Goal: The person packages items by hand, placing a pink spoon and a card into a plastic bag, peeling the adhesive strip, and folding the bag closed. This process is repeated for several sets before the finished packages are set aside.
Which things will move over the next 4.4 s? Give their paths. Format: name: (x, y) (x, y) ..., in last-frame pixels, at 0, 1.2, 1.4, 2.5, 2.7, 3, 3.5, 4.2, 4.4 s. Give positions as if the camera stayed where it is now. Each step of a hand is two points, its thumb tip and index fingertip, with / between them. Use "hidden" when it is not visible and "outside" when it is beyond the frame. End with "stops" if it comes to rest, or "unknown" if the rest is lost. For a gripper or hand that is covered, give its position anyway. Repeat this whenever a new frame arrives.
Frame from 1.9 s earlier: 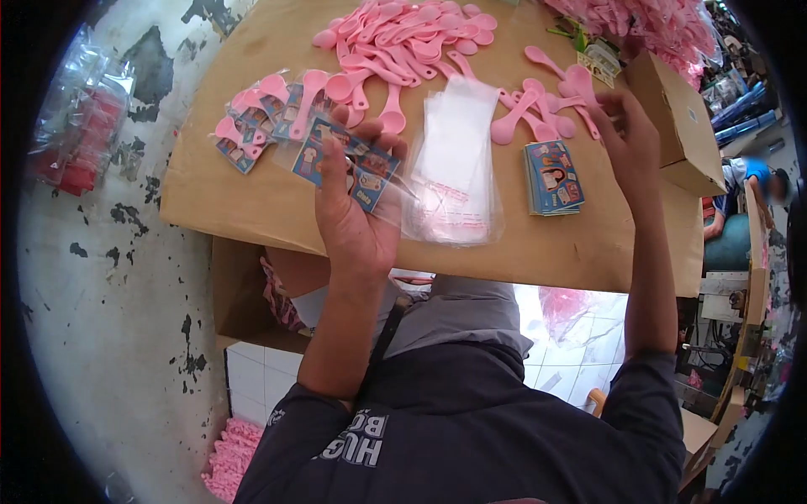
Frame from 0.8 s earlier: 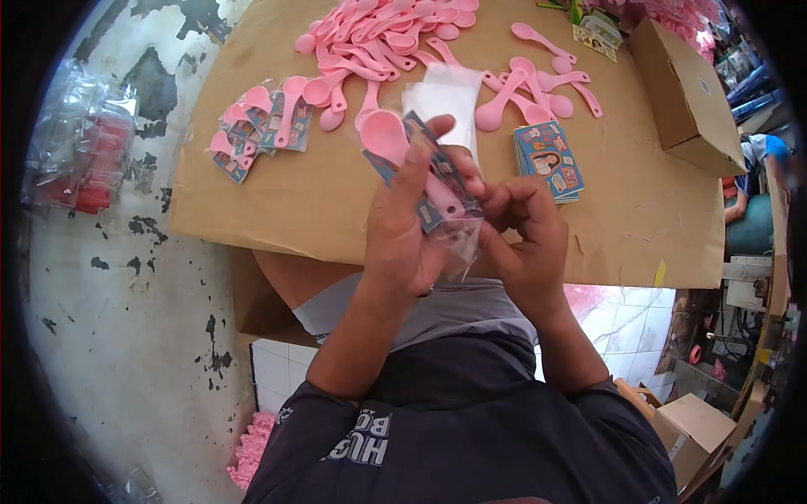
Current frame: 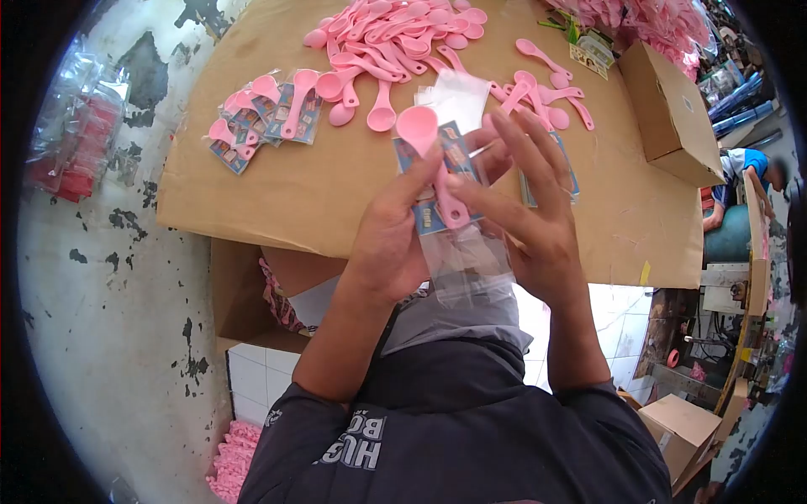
pink plastic spoon: (432, 165) hidden hidden hidden hidden (478, 181) (483, 192) (298, 123) (266, 101)
blue illustrated card with yellow back: (438, 178) (470, 242) (477, 249) (448, 226) (458, 218) (476, 218) (481, 226) (303, 117) (276, 112)
clear plastic bag: (445, 205) (477, 217) (484, 223) (453, 214) (461, 209) (476, 212) (480, 225) (306, 115) (274, 111)
left hand: (426, 137)/(484, 129) (496, 208)/(488, 140) (500, 217)/(497, 152) (469, 185)/(465, 164) (468, 174)/(468, 160) (465, 181)/(469, 161) (452, 196)/(458, 184) (295, 133)/(289, 101) (249, 140)/(245, 108)
right hand: (490, 201)/(463, 175) (521, 158)/(524, 136) (526, 165)/(531, 145) (622, 152)/(623, 153) (538, 174)/(529, 165) (521, 177)/(514, 167) (542, 199)/(530, 197) (523, 199)/(533, 182) (535, 205)/(542, 196)

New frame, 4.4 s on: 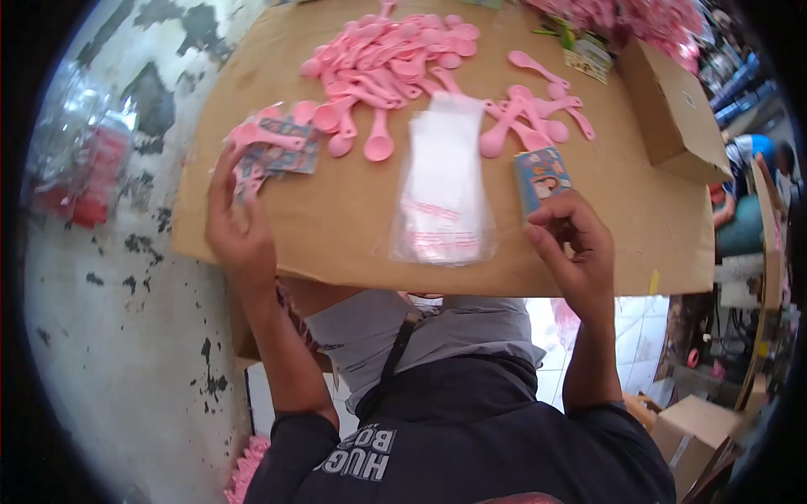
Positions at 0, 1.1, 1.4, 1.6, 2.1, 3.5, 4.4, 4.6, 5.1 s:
blue illustrated card with yellow back: (545, 179) (545, 179) (545, 179) (545, 179) (554, 177) (503, 181) (468, 198) (479, 181) (463, 171)
clear plastic bag: (443, 183) (443, 183) (443, 183) (443, 183) (447, 182) (352, 150) (413, 152) (434, 158) (460, 178)
pink plastic spoon: (380, 134) (380, 134) (380, 134) (380, 134) (360, 117) (358, 126) stops
left hand: (251, 180)/(243, 150) outside (228, 445)/(207, 418) (330, 189)/(345, 209) (436, 166)/(403, 165) (361, 157)/(364, 145) (420, 148)/(427, 133) (439, 153)/(445, 138) (464, 176)/(463, 154)
right hand: (532, 227)/(538, 218) (522, 237)/(526, 227) (542, 226)/(547, 220) (565, 198)/(575, 193) (560, 182)/(573, 186) (513, 193)/(507, 187) (488, 206)/(480, 203) (499, 192)/(492, 187) (498, 179)/(498, 171)

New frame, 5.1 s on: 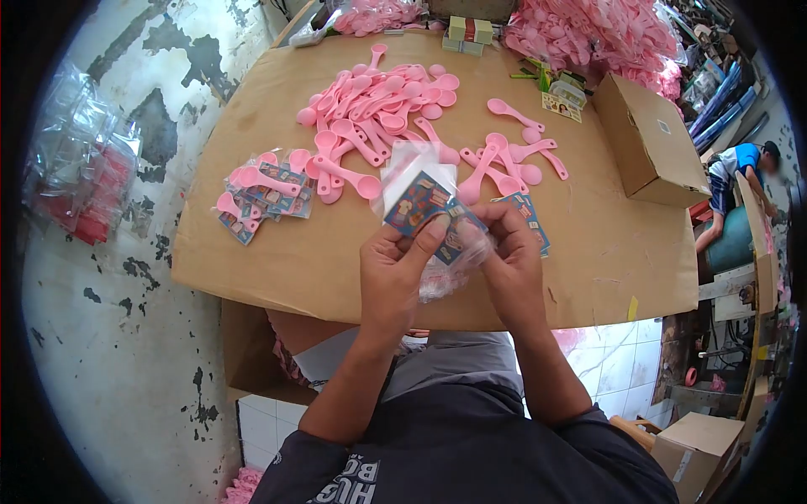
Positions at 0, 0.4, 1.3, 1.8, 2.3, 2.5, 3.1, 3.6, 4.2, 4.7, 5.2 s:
pink plastic spoon: (513, 113) (513, 113) (513, 113) (513, 113) (513, 113) (513, 113) (524, 91) (409, 274) (384, 242) (400, 236) (454, 207)
blue illustrated card with yellow back: (435, 219) (412, 250) (395, 238) (353, 236) (373, 294) (355, 293) (304, 290) (306, 231) (391, 249) (406, 244) (451, 256)
clear plastic bag: (435, 224) (426, 258) (413, 254) (367, 251) (384, 312) (367, 309) (316, 297) (321, 240) (405, 260) (422, 269) (454, 230)
left hand: (436, 223)/(437, 203) (402, 210)/(382, 152) (409, 226)/(425, 189) (342, 204)/(371, 188) (387, 312)/(418, 285) (489, 410)/(503, 372) (291, 294)/(316, 256) (267, 219)/(297, 187) (360, 222)/(400, 204) (385, 200)/(438, 185) (419, 234)/(431, 193)
right hand: (467, 225)/(468, 217) (438, 254)/(443, 256) (420, 261)/(448, 243) (431, 300)/(431, 289) (608, 170)/(620, 163) (557, 130)/(556, 113) (534, 98)/(539, 95) (439, 296)/(429, 279) (431, 282)/(457, 244) (474, 258)/(453, 237) (466, 242)/(479, 187)

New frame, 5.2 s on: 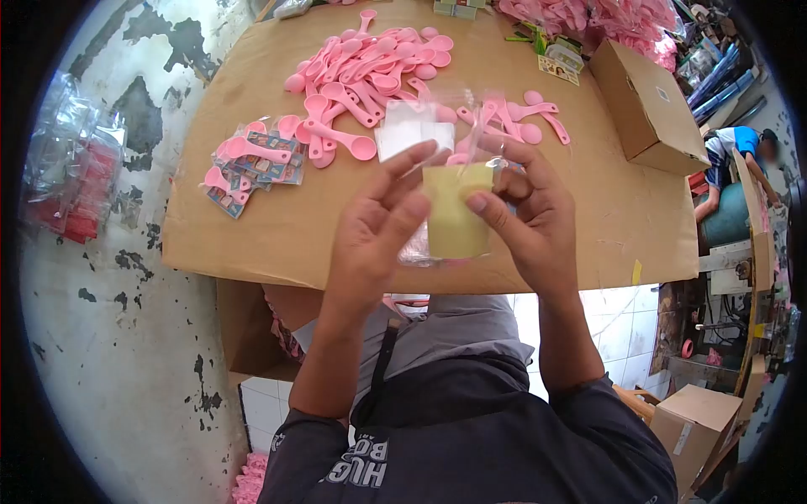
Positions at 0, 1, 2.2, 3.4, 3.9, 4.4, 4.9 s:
pink plastic spoon: (459, 159) (453, 194) (476, 237) (478, 190) (480, 197) (436, 206) (306, 188)
blue illustrated card with yellow back: (458, 210) (451, 236) (458, 272) (485, 227) (491, 245) (447, 240) (308, 180)
clear plastic bag: (460, 183) (461, 210) (476, 242) (485, 223) (491, 242) (447, 237) (313, 177)
left hand: (424, 185)/(433, 145) (452, 210)/(447, 158) (467, 251)/(466, 176) (464, 195)/(468, 177) (442, 210)/(453, 203) (428, 221)/(411, 209) (308, 201)/(297, 180)
right hand: (472, 195)/(483, 139) (572, 143)/(572, 122) (518, 163)/(522, 153) (509, 198)/(499, 185) (522, 199)/(506, 197) (468, 214)/(462, 188) (474, 214)/(475, 183)

